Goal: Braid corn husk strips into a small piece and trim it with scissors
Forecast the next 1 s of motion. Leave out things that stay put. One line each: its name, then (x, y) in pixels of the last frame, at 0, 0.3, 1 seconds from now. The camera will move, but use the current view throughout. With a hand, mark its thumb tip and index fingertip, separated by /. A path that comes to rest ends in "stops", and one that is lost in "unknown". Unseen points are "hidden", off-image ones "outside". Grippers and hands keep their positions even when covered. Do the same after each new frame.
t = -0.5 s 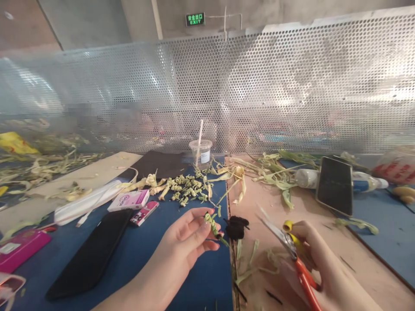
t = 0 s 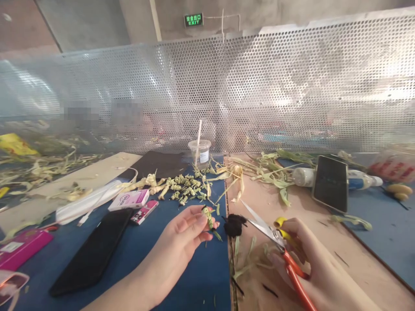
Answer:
red and yellow handled scissors: (277, 239) (272, 240) (266, 252)
small braided green corn husk piece: (209, 218) (212, 223) (221, 240)
left hand: (208, 217)/(210, 215) (211, 223)/(211, 226) (224, 239)/(221, 239)
right hand: (274, 255)/(279, 239) (275, 257)/(278, 240) (284, 270)/(278, 253)

